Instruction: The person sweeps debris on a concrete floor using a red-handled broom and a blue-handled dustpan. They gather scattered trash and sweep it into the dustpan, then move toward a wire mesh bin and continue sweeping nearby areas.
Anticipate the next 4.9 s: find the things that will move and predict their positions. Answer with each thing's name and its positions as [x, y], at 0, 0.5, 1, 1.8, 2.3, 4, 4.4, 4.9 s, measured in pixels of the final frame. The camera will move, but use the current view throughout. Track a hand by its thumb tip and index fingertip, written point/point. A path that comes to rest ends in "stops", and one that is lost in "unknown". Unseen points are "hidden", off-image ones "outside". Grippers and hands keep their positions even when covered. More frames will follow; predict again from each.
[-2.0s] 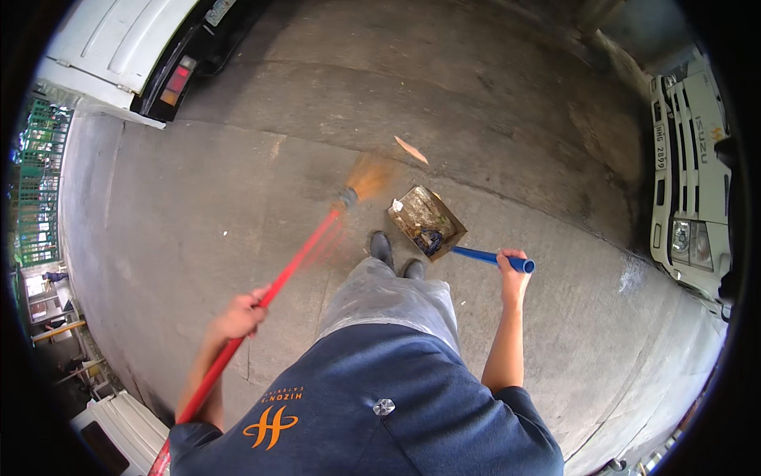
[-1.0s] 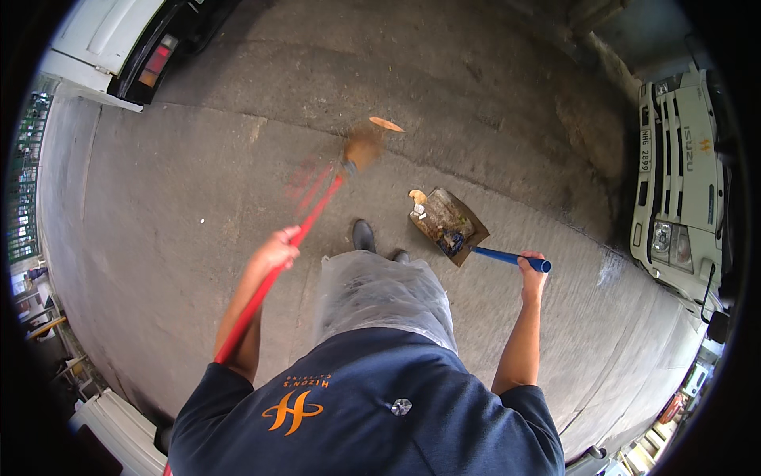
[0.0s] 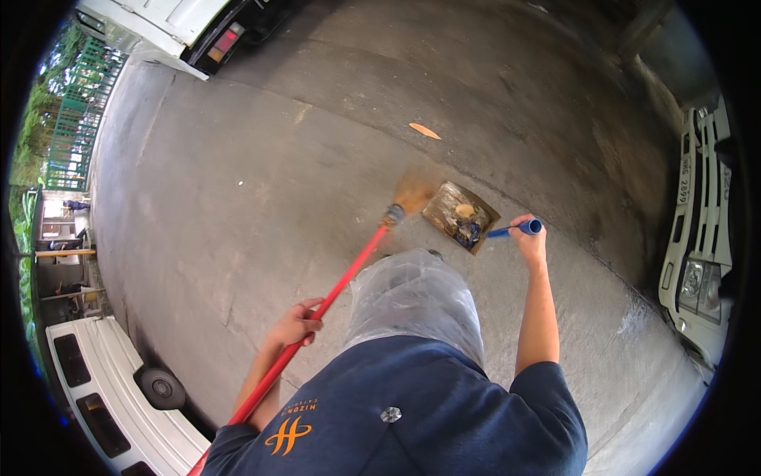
red-handled broom: [337, 292] [353, 335] [348, 350] [331, 391] [327, 372] [357, 373] [383, 370] [416, 358]
blue-handled dustpan: [467, 223] [450, 227] [426, 249] [425, 255] [431, 251] [459, 242] [449, 229] [453, 229]
left hand: [320, 328]/[323, 303] [349, 367]/[345, 345] [352, 363]/[350, 347] [339, 400]/[334, 389] [333, 380]/[326, 369] [372, 396]/[358, 380] [387, 397]/[377, 376] [424, 376]/[415, 358]
right hand: [512, 231]/[515, 226] [505, 223]/[504, 214] [476, 236]/[472, 226] [483, 225]/[481, 214] [481, 216]/[483, 208] [519, 198]/[521, 189] [486, 194]/[490, 190] [504, 176]/[506, 169]

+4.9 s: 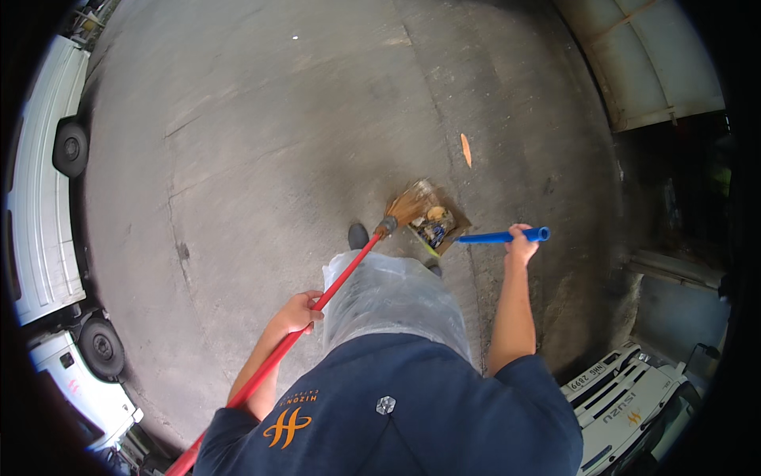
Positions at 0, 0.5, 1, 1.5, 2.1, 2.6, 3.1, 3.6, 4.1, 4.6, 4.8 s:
red-handled broom: [327, 295] [307, 353] [402, 383] [431, 385] [440, 366] [379, 382] [387, 314] [443, 249] [527, 259] [549, 293] [512, 327]
blue-handled dustpan: [439, 225] [479, 247] [476, 263] [479, 264] [504, 258] [515, 258] [539, 213] [549, 164] [567, 164] [567, 169] [564, 173]
long orange dry leaf: [466, 149] [466, 149] [466, 149] [466, 149] [466, 149] [466, 149] [466, 149] [466, 149] [516, 173] stops
left hand: [322, 317]/[324, 295] [324, 384]/[310, 367] [408, 407]/[399, 391] [435, 407]/[427, 392] [439, 398]/[428, 378] [396, 381]/[373, 357] [398, 326]/[391, 316] [459, 270]/[439, 257] [543, 281]/[519, 267] [561, 300]/[539, 292] [527, 333]/[506, 329]
right hand: [510, 227]/[516, 225] [552, 256]/[558, 249] [517, 254]/[518, 247] [513, 257]/[514, 252] [540, 255]/[546, 248] [589, 268]/[589, 264] [616, 214]/[619, 210] [592, 159]/[595, 155] [589, 150]/[591, 147] [600, 145]/[601, 142] [604, 146]/[605, 142]

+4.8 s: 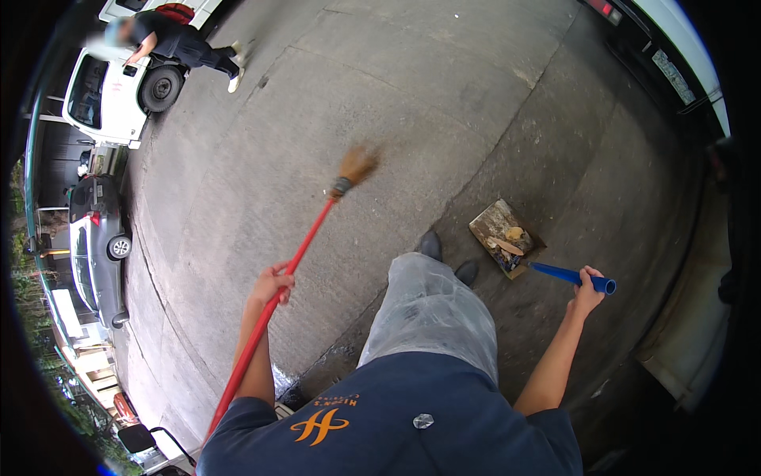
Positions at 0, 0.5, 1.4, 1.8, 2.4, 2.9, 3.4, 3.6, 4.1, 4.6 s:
red-handled broom: [295, 262] [320, 295] [318, 182] [384, 238] [373, 145] [347, 87] [422, 124] [424, 93] [451, 167] [420, 233]
blue-handled dustpan: [509, 245] [499, 240] [508, 224] [524, 213] [551, 164] [545, 136] [547, 120] [549, 133] [561, 136] [571, 180]
long orange dry leaf: [507, 246] [503, 241] [510, 232] [515, 222] [540, 190] [544, 171] [543, 175] [543, 176] [545, 183] [547, 190]
left hand: [294, 278]/[295, 261] [309, 315]/[317, 292] [313, 199]/[319, 190] [373, 252]/[380, 236] [372, 155]/[376, 153] [342, 92]/[344, 94] [412, 129]/[423, 129] [401, 105]/[406, 104] [442, 174]/[447, 172] [410, 278]/[401, 254]
right hand: [582, 270]/[588, 268] [563, 261]/[570, 255] [604, 252]/[606, 257] [604, 228]/[605, 232] [629, 192]/[629, 197] [634, 158]/[636, 163] [619, 141]/[626, 145] [613, 153]/[621, 155] [611, 147]/[618, 152] [640, 231]/[641, 233]

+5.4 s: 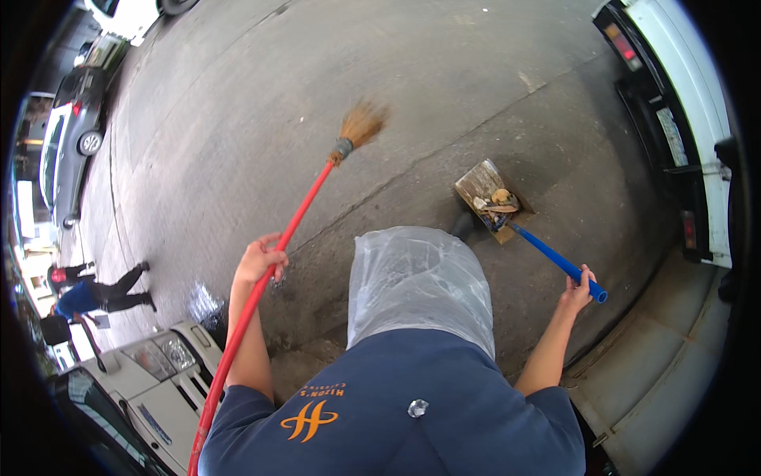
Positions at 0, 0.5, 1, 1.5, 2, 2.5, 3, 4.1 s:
red-handled broom: [285, 238] [331, 308] [353, 320] [334, 277] [371, 320] [395, 324] [433, 310] [479, 238]
blue-handled dustpan: [497, 207] [446, 243] [459, 252] [487, 267] [504, 280] [516, 292] [529, 293] [557, 307]
long orange dry leaf: [501, 208] [452, 241] [463, 251] [489, 268] [508, 282] [517, 295] [530, 296] [557, 308]
left hand: [282, 257]/[277, 234] [327, 326]/[328, 303] [349, 340]/[350, 317] [337, 296]/[335, 276] [362, 349]/[361, 319] [382, 347]/[382, 318] [423, 322]/[427, 302] [468, 266]/[464, 247]
right hand: [586, 270]/[588, 270] [526, 254]/[530, 253] [509, 249]/[514, 249] [562, 298]/[563, 299] [547, 293]/[549, 296] [575, 337]/[572, 339] [563, 329]/[563, 332] [582, 370]/[581, 372]

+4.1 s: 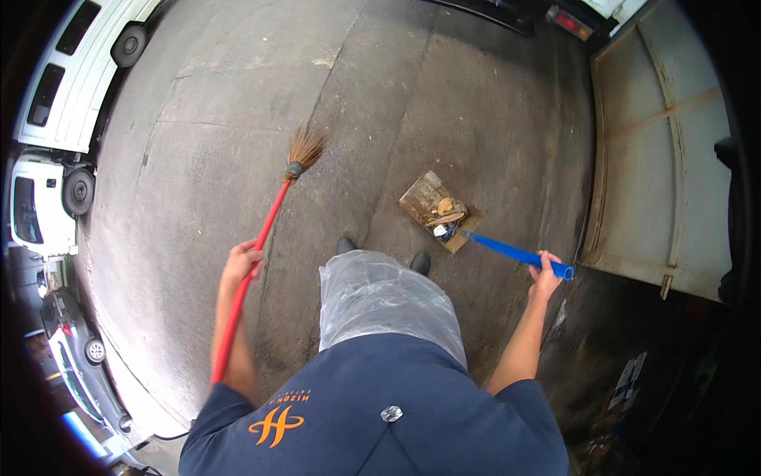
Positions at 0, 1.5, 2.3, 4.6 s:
red-handled broom: [264, 232] [336, 158] [410, 174] [460, 419]
blue-handled dustpan: [446, 218] [511, 219] [513, 206] [506, 290]
long orange dry leaf: [447, 219] [516, 224] [517, 211] [514, 288]
left hand: [264, 259]/[265, 246] [334, 173]/[334, 168] [429, 175]/[435, 166] [468, 431]/[452, 416]
right hand: [543, 252]/[546, 254] [577, 256]/[576, 260] [574, 229]/[575, 232] [568, 269]/[570, 261]

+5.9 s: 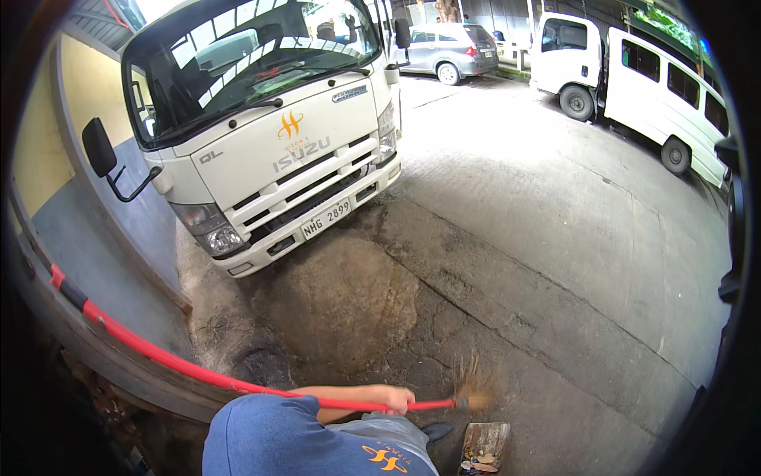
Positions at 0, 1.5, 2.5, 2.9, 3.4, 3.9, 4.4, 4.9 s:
red-handled broom: [321, 402] [302, 375] [395, 438] [450, 378] [465, 458] [505, 461] [546, 448] [590, 438]
blue-handled dustpan: [484, 452] [454, 457] outside outside outside outside outside outside
long orange dry leaf: [484, 468] [458, 463] outside outside outside outside outside outside
left hand: [401, 413]/[413, 408] [290, 386]/[298, 376] [346, 427]/[360, 419] [412, 381]/[427, 370] [445, 453]/[465, 441] [496, 460]/[503, 455] [540, 452]/[545, 447] [590, 447]/[597, 437]

